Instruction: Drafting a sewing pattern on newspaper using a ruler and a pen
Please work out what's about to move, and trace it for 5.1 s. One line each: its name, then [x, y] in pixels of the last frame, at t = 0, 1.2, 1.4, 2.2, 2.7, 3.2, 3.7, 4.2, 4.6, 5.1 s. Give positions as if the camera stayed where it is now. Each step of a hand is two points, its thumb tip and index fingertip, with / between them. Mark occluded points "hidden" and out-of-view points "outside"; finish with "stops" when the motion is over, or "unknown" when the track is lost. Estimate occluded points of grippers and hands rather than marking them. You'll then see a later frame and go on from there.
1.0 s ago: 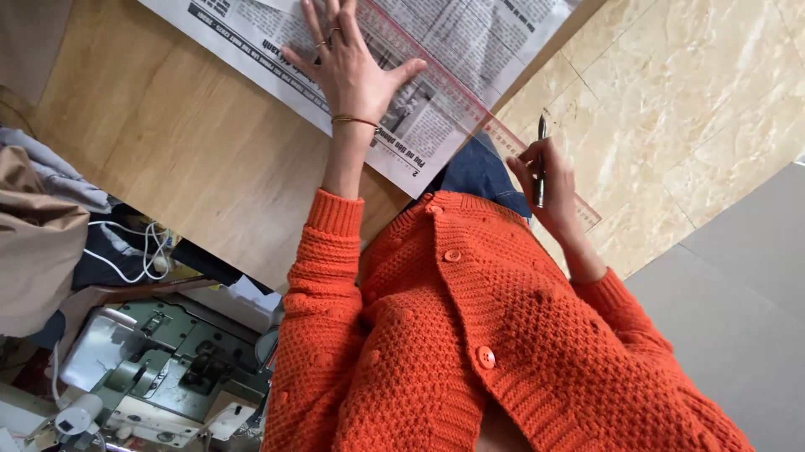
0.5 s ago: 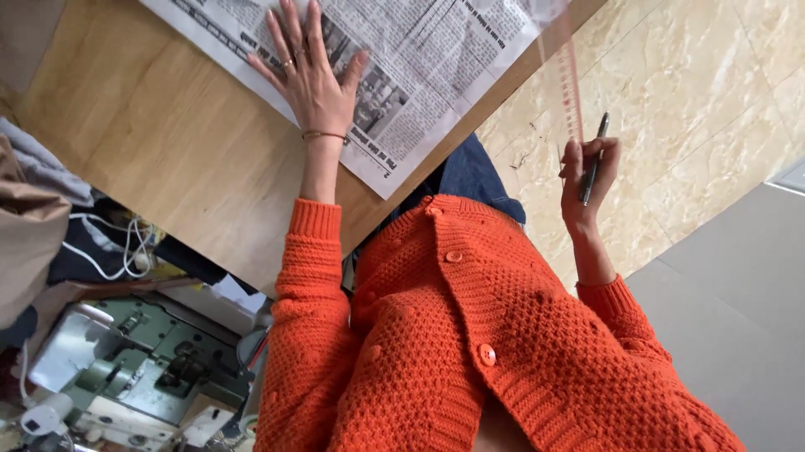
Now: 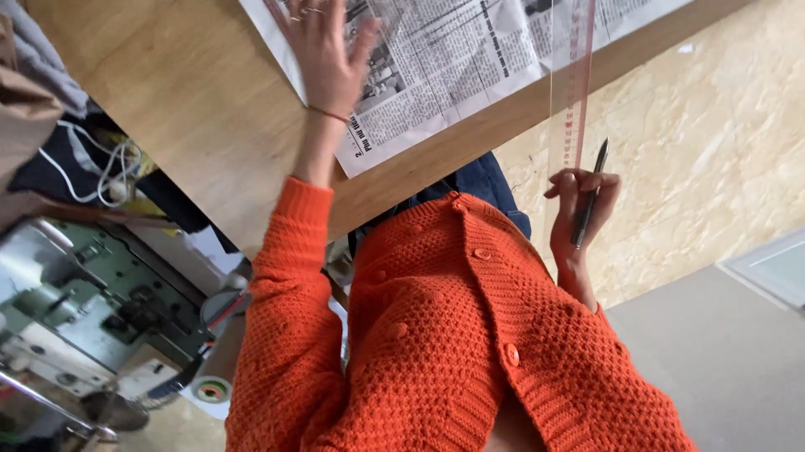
clear ruler with red markings: [571, 69] [408, 115] [418, 114] [414, 111] [414, 111] [415, 110] stops
black pen: [589, 193] outside outside outside outside outside [429, 13] [443, 57] [457, 108] [462, 120]
newspaper sheet: [459, 50] outside stops
left hand: [385, 27]/outside [435, 168]/[408, 157] [435, 167]/[414, 151] [437, 154]/[409, 142] [439, 153]/[409, 142] [438, 152]/[411, 140] [437, 151]/[411, 142] [431, 158]/[410, 141] [431, 153]/[410, 142] [433, 150]/[410, 143]
right hand: [570, 176]/[589, 187] outside outside outside outside outside [408, 17]/[408, 17] [427, 67]/[431, 64] [435, 88]/[443, 87] [460, 111]/[439, 127]

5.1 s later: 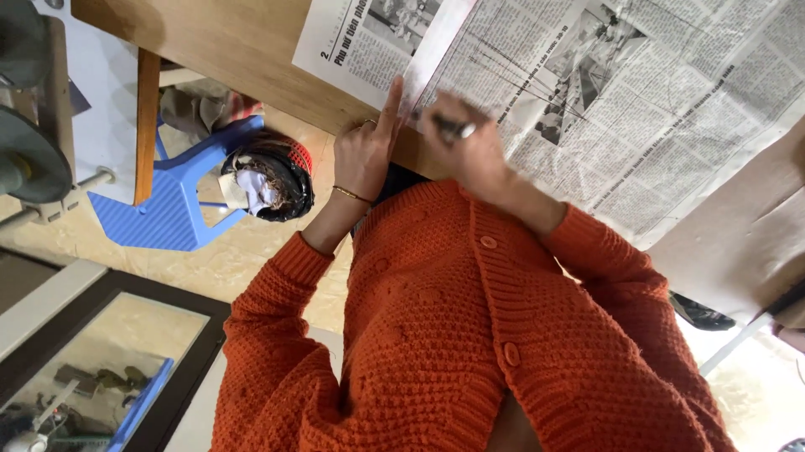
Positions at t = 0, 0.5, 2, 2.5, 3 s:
clear ruler with red markings: [425, 63] [429, 49] [445, 104] [720, 158] outside
black pen: [444, 123] [433, 121] [556, 256] [737, 287] outside
left hand: [397, 116]/[393, 87] [389, 116]/[394, 82] [515, 225]/[526, 213] [600, 241]/[612, 221] [598, 229]/[612, 209]
right hand: [450, 115]/[427, 106] [431, 120]/[428, 113] [528, 242]/[545, 259] [717, 264]/[728, 277] [795, 240]/outside

